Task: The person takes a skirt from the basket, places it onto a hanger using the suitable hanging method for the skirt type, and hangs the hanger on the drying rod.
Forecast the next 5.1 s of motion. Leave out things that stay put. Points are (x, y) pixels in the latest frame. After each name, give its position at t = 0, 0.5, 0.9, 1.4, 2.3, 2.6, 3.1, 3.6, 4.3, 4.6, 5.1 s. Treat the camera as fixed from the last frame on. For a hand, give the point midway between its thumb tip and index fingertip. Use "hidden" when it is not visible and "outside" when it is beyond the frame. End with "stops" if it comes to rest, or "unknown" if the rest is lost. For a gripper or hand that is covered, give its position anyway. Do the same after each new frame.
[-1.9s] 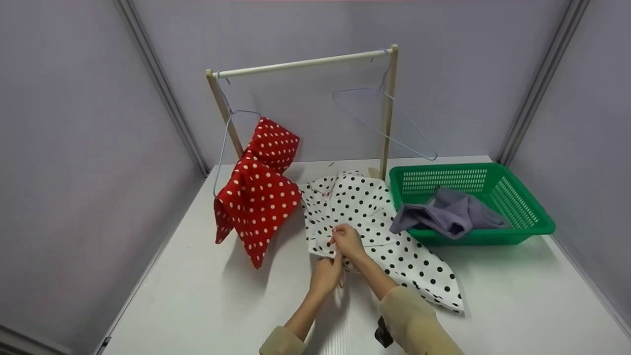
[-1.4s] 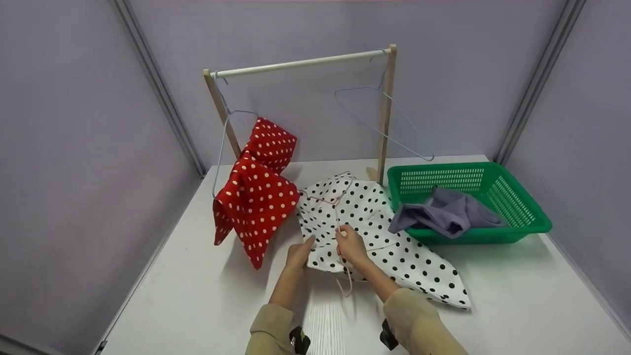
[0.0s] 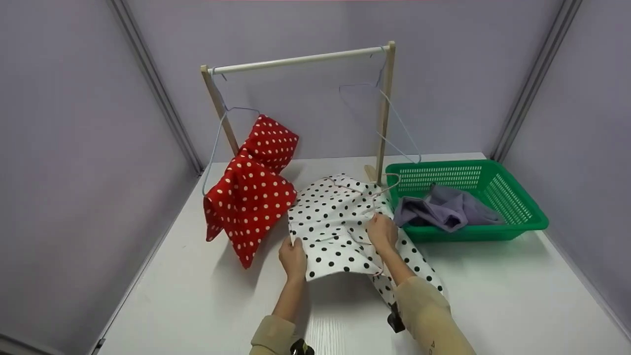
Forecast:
pink wire hanger: (376, 212) (345, 189) (330, 195) (354, 197) (340, 202) (339, 201) (335, 210) (326, 206) (326, 202) (319, 203) (319, 203)
left hand: (298, 237) (298, 250) (302, 266) (293, 262) (348, 252) (348, 252) (348, 256) (339, 248) (334, 245) (329, 245) (328, 245)
right hand: (372, 222) (348, 198) (340, 205) (355, 209) (340, 220) (338, 220) (338, 229) (367, 289) (345, 263) (352, 262) (380, 236)

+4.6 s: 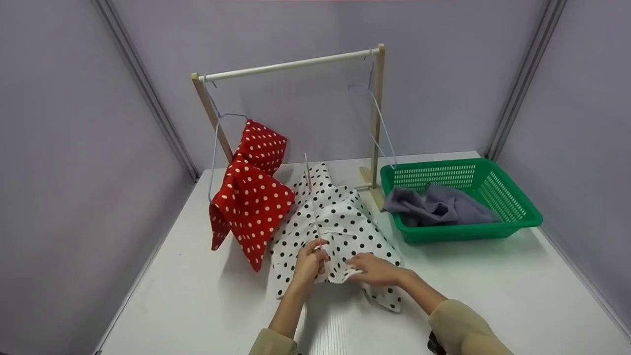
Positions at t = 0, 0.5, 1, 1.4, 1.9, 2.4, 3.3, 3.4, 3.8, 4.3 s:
right hand: (349, 265) (376, 238) (365, 221) (346, 207) (372, 235) (358, 221) (358, 242) (360, 239) (389, 221) (426, 225)

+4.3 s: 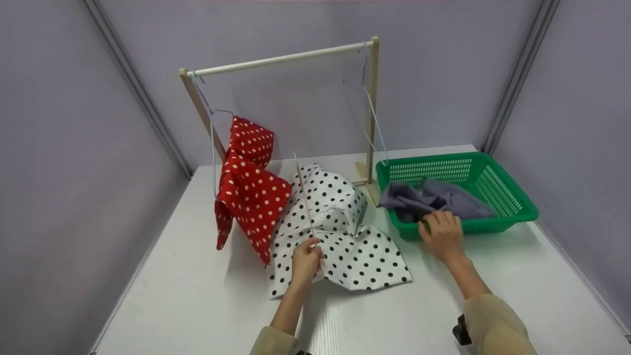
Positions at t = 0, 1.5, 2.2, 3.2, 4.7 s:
white skirt with black polka dots: (333, 227) (322, 191) (300, 167) (292, 161) (290, 171)
pink wire hanger: (306, 205) (292, 154) (268, 124) (255, 111) (255, 120)
left hand: (318, 245) (309, 200) (288, 167) (276, 150) (261, 157)

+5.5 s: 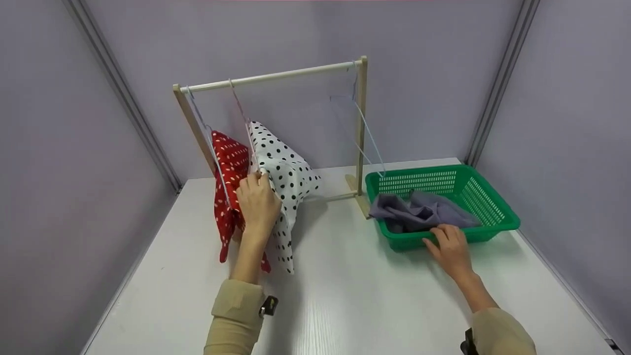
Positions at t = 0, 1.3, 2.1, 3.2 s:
purple skirt: (422, 212) (424, 211) (423, 200) (396, 207)
left hand: (264, 183) (376, 212) (373, 206) (329, 185)
right hand: (427, 236) (436, 236) (438, 221) (440, 224)

